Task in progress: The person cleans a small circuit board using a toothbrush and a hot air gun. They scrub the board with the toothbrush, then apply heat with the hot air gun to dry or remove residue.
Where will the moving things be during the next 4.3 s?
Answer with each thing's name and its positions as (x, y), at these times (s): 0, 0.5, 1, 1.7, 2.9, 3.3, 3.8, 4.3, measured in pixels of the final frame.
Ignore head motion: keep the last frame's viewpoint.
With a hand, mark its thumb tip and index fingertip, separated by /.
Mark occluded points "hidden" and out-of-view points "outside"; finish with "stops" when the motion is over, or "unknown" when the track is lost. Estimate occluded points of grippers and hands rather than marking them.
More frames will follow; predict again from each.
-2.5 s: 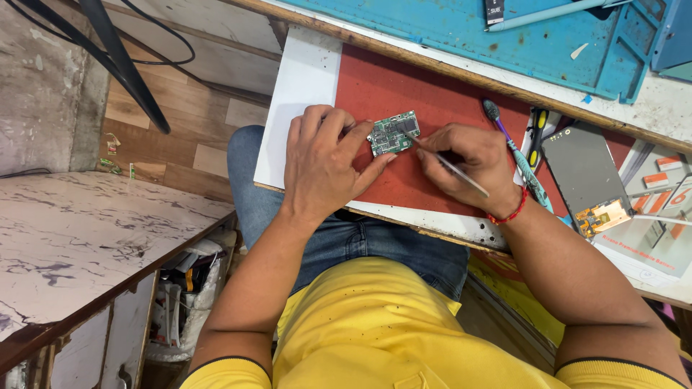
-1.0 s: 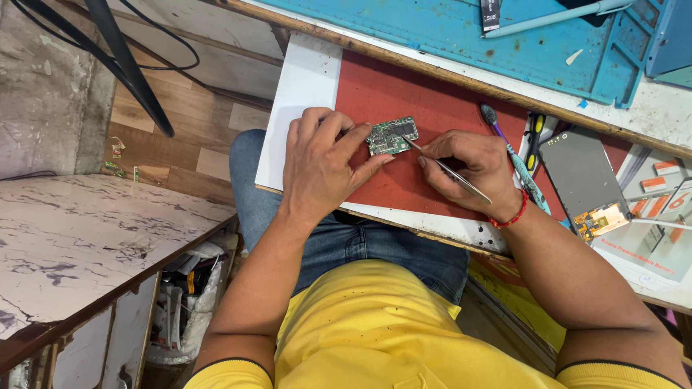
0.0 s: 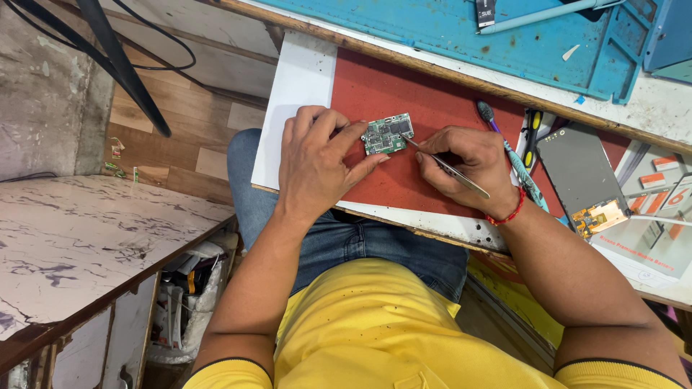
metal tweezers: (447, 166) (445, 165) (442, 163) (445, 170) (436, 164) (438, 163) (433, 163) (432, 165)

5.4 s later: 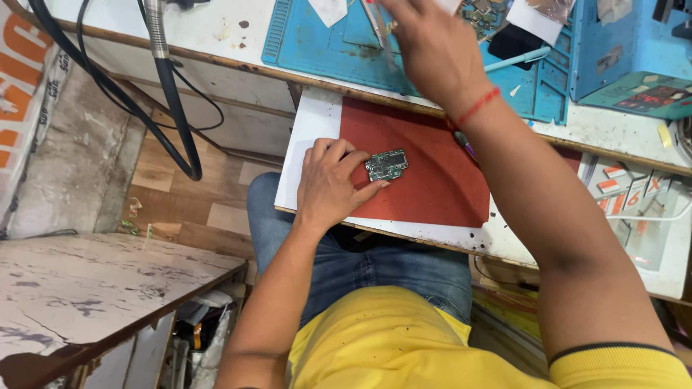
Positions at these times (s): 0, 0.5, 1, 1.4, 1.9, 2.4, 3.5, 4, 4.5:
metal tweezers: (375, 24) hidden hidden hidden hidden (348, 16) stops
purple and teal toothbrush: (467, 146) (488, 171) (418, 201) (417, 206) (414, 208) (418, 196) (419, 201) (420, 204) (412, 194)
right hand: (399, 32)/(391, 14) (472, 177)/(486, 158) (429, 202)/(406, 173) (428, 214)/(398, 177) (424, 212)/(398, 179) (427, 208)/(404, 173) (425, 210)/(396, 176) (425, 210)/(395, 178) (427, 203)/(394, 167)

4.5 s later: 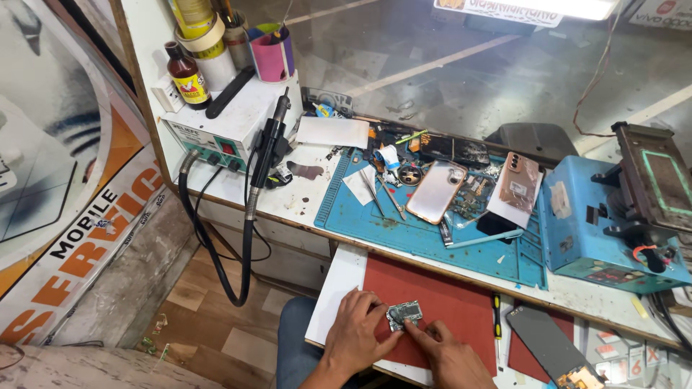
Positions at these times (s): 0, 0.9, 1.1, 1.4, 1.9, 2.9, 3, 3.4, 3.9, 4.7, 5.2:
purple and teal toothbrush: (424, 341) (425, 346) (426, 347) (425, 361) (430, 350) (440, 347) (440, 341) (439, 342) (444, 331) (435, 340) (434, 349)
right hand: (437, 352)/(407, 313) (430, 354)/(406, 318) (436, 363)/(410, 324) (431, 376)/(410, 336) (441, 368)/(414, 327) (447, 354)/(423, 321) (450, 359)/(427, 318) (445, 355)/(423, 319) (453, 337)/(422, 312) (445, 337)/(412, 326) (439, 360)/(415, 325)

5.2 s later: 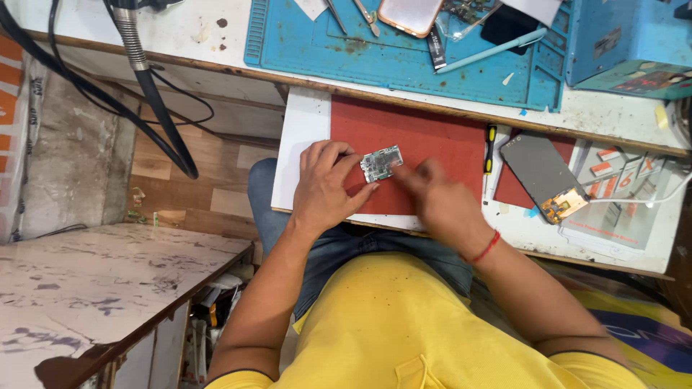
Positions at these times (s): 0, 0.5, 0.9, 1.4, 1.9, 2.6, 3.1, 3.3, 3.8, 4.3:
purple and teal toothbrush: (418, 187) (421, 173) (415, 186) (422, 174) (415, 172) (414, 188) stops
right hand: (423, 197)/(396, 166) (427, 188)/(401, 151) (420, 201)/(394, 166) (423, 187)/(403, 152) (418, 186)/(395, 155) (418, 197)/(392, 162) (409, 195)/(389, 164) (419, 192)/(389, 156) (419, 190)/(393, 152) (424, 193)/(396, 156)

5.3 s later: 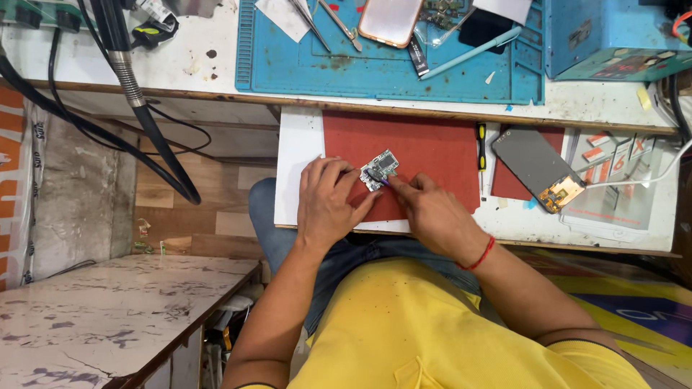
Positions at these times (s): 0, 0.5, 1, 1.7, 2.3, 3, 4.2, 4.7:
purple and teal toothbrush: (411, 198) (423, 183) (420, 180) (439, 154) (436, 156) (429, 178) (406, 210) (408, 205)
right hand: (404, 204)/(391, 178) (428, 194)/(406, 159) (428, 186)/(397, 157) (448, 161)/(418, 155) (448, 163)/(420, 158) (437, 188)/(406, 165) (413, 210)/(380, 187) (416, 209)/(389, 185)

